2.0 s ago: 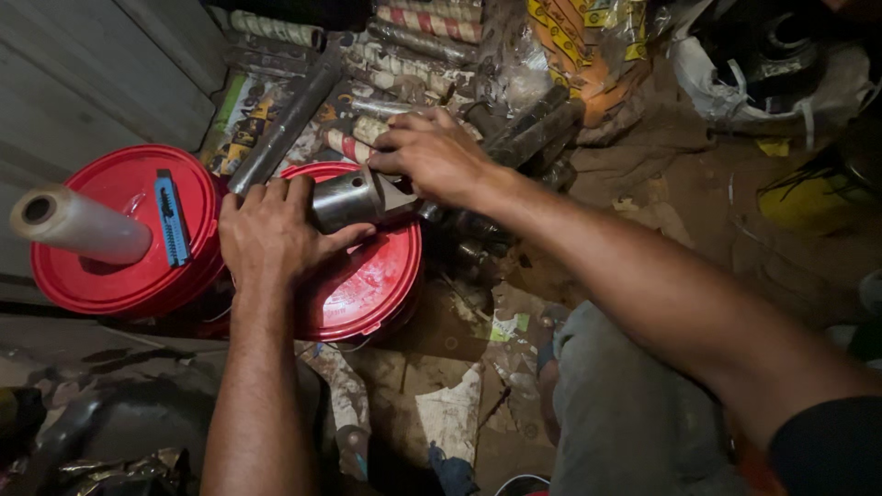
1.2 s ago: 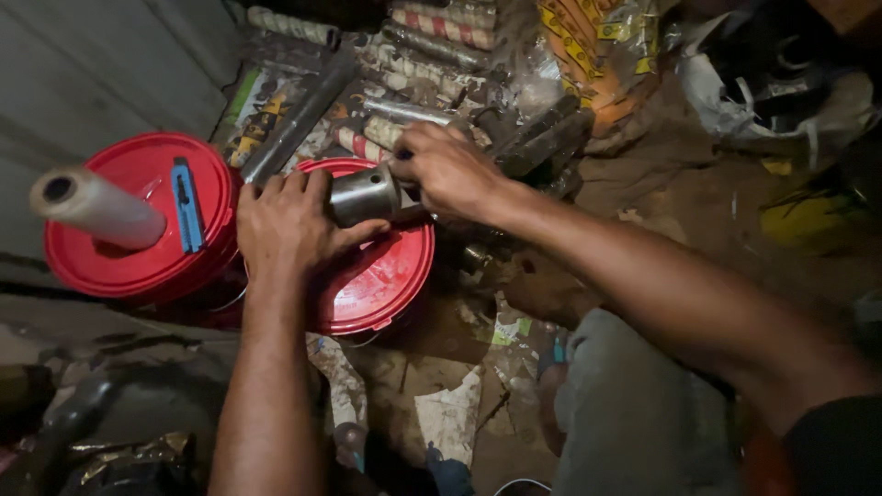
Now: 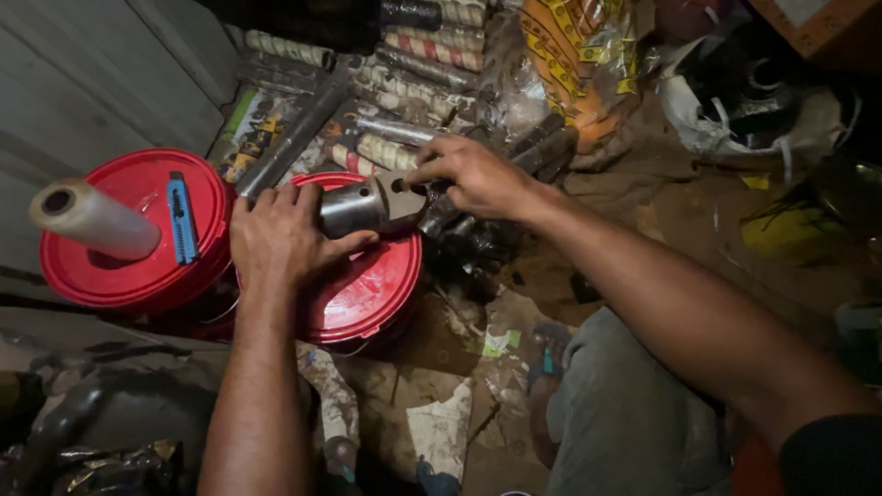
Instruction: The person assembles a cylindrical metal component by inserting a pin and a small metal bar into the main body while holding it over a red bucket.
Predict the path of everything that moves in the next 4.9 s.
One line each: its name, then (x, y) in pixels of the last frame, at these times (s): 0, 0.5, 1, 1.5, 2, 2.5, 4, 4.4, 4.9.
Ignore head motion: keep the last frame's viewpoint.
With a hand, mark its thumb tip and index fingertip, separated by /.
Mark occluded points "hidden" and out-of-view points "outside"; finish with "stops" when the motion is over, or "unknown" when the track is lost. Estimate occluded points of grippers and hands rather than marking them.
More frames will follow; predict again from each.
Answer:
steel cylindrical pin with flat eye end: (345, 208) (345, 209) (344, 210) (345, 210) (345, 212) (345, 211) (344, 219) (358, 245) (354, 272)
piece of dark brown sandpaper: (418, 185) (413, 189) (411, 188) (398, 198) hidden hidden (437, 169) (502, 203) (537, 224)
left hand: (373, 242)/(308, 196) (374, 241)/(308, 193) (374, 244)/(307, 198) (374, 243)/(310, 198) (373, 247)/(312, 197) (373, 240)/(314, 197) (374, 255)/(305, 208) (394, 278)/(316, 232) (400, 314)/(299, 256)
right hand: (461, 184)/(412, 184) (443, 187)/(395, 179) (444, 184)/(396, 177) (417, 189)/(380, 183) (421, 205)/(382, 192) (431, 210)/(393, 193) (473, 166)/(428, 159) (534, 213)/(498, 196) (585, 235)/(525, 207)

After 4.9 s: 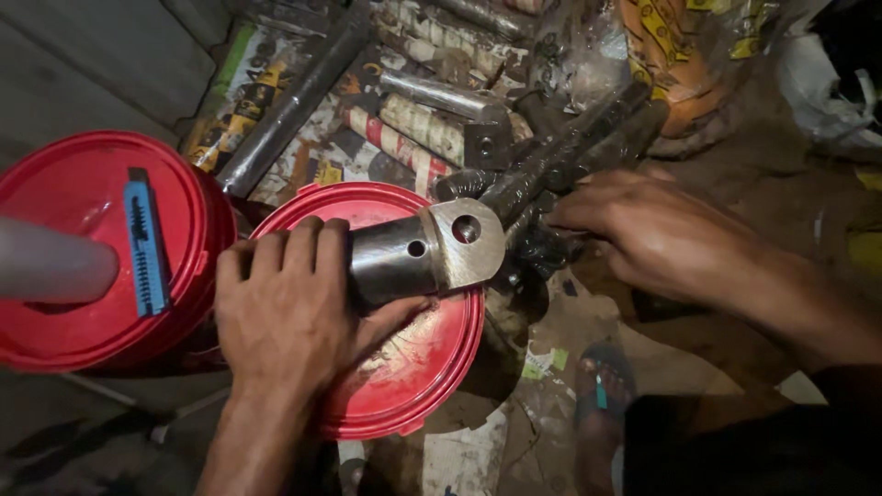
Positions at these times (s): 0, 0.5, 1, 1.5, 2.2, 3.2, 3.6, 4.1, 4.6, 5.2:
steel cylindrical pin with flat eye end: (380, 262) (360, 212) (371, 203) stops
piece of dark brown sandpaper: (565, 231) (444, 217) (427, 207) (421, 190) (424, 202) (503, 158) (492, 167) (487, 167) (476, 168) (496, 145)
left hand: (422, 308)/(328, 241) (392, 250)/(318, 195) (402, 235)/(338, 179) (398, 232)/(338, 181) (398, 232)/(338, 181) (396, 236)/(333, 183) stops
right hand: (612, 247)/(553, 214) (483, 212)/(420, 185) (447, 211)/(411, 174) (444, 193)/(405, 161) (446, 202)/(408, 171) (524, 163)/(491, 156) (499, 171)/(482, 164) (492, 176)/(479, 166) (498, 175)/(467, 163) (506, 148)/(475, 136)

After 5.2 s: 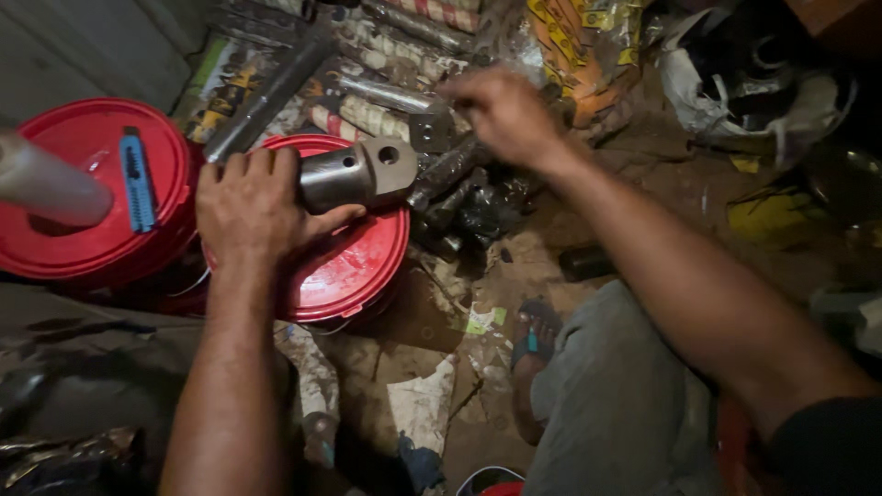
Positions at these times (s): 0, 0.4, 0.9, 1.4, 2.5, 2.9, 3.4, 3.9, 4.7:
steel cylindrical pin with flat eye end: (325, 179) (331, 178) (330, 180) (329, 177) (327, 178) (327, 178) (326, 178) (327, 183) (277, 219)
piece of dark brown sandpaper: (459, 105) (537, 75) (512, 81) (489, 99) (426, 141) (412, 127) (397, 147) (398, 139) (416, 154)
left hand: (360, 215)/(281, 162) (358, 220)/(281, 164) (359, 223)/(282, 163) (359, 220)/(282, 166) (360, 220)/(282, 166) (357, 223)/(280, 166) (360, 219)/(282, 166) (357, 226)/(282, 160) (397, 205)/(394, 138)
right hand: (470, 108)/(435, 96) (541, 80)/(527, 63) (515, 85)/(503, 69) (494, 106)/(481, 89) (458, 142)/(406, 133) (435, 137)/(412, 124) (413, 176)/(416, 156) (409, 154)/(413, 138) (404, 179)/(401, 168)

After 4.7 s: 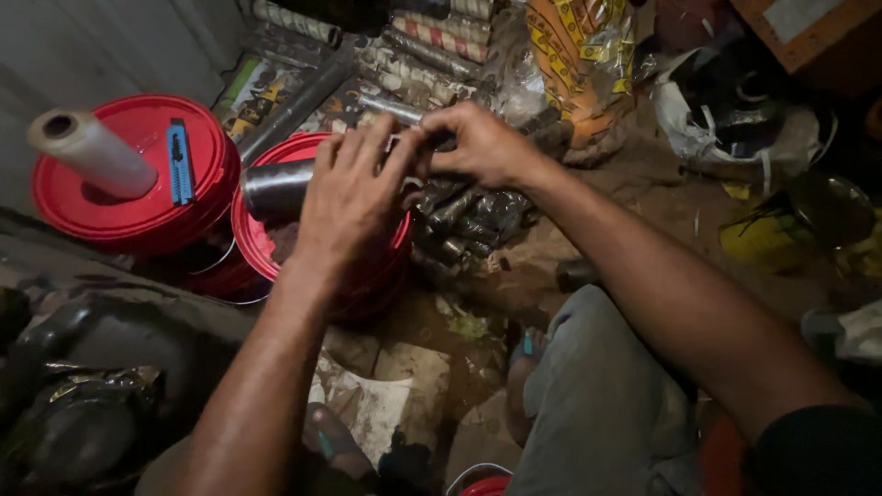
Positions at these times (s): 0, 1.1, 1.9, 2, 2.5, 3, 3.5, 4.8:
steel cylindrical pin with flat eye end: (303, 186) (303, 186) (303, 186) (303, 186) (303, 186) (303, 186) (351, 179) (348, 175)
piece of dark brown sandpaper: (429, 145) (413, 158) (420, 166) (418, 164) (425, 160) (426, 126) (423, 140) (411, 142)
left hand: (408, 189)/(411, 126) (403, 167)/(389, 157) (391, 175)/(392, 165) (393, 173)/(392, 164) (389, 178)/(392, 166) (403, 160)/(394, 130) (358, 218)/(328, 157) (363, 204)/(328, 154)
right hand: (416, 169)/(413, 159) (423, 168)/(425, 153) (424, 186)/(420, 157) (424, 175)/(424, 161) (429, 172)/(419, 151) (431, 121)/(431, 104) (426, 130)/(423, 104) (408, 135)/(398, 113)

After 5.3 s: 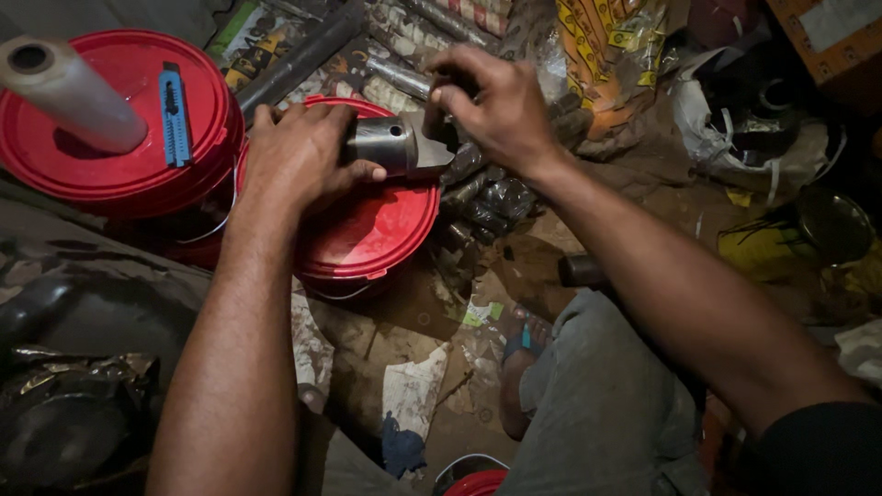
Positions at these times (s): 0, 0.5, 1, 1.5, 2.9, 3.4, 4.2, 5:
right hand: (436, 79)/(430, 59) (442, 97)/(429, 77) (432, 93)/(432, 68) (442, 87)/(443, 73) (452, 82)/(450, 50) (447, 91)/(441, 54) (452, 106)/(436, 59) (447, 98)/(436, 67)

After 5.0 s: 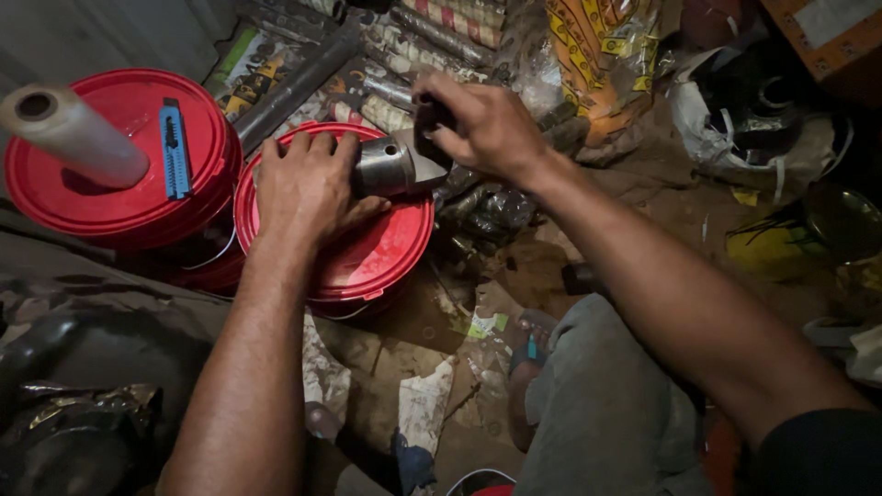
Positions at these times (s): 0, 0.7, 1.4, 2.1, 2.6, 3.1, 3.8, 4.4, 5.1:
right hand: (436, 122)/(422, 94) (437, 123)/(433, 99) (425, 122)/(422, 98) (439, 115)/(431, 88) (434, 108)/(432, 78) (435, 117)/(434, 85) (439, 133)/(426, 110) (438, 137)/(424, 105) (443, 127)/(433, 114)

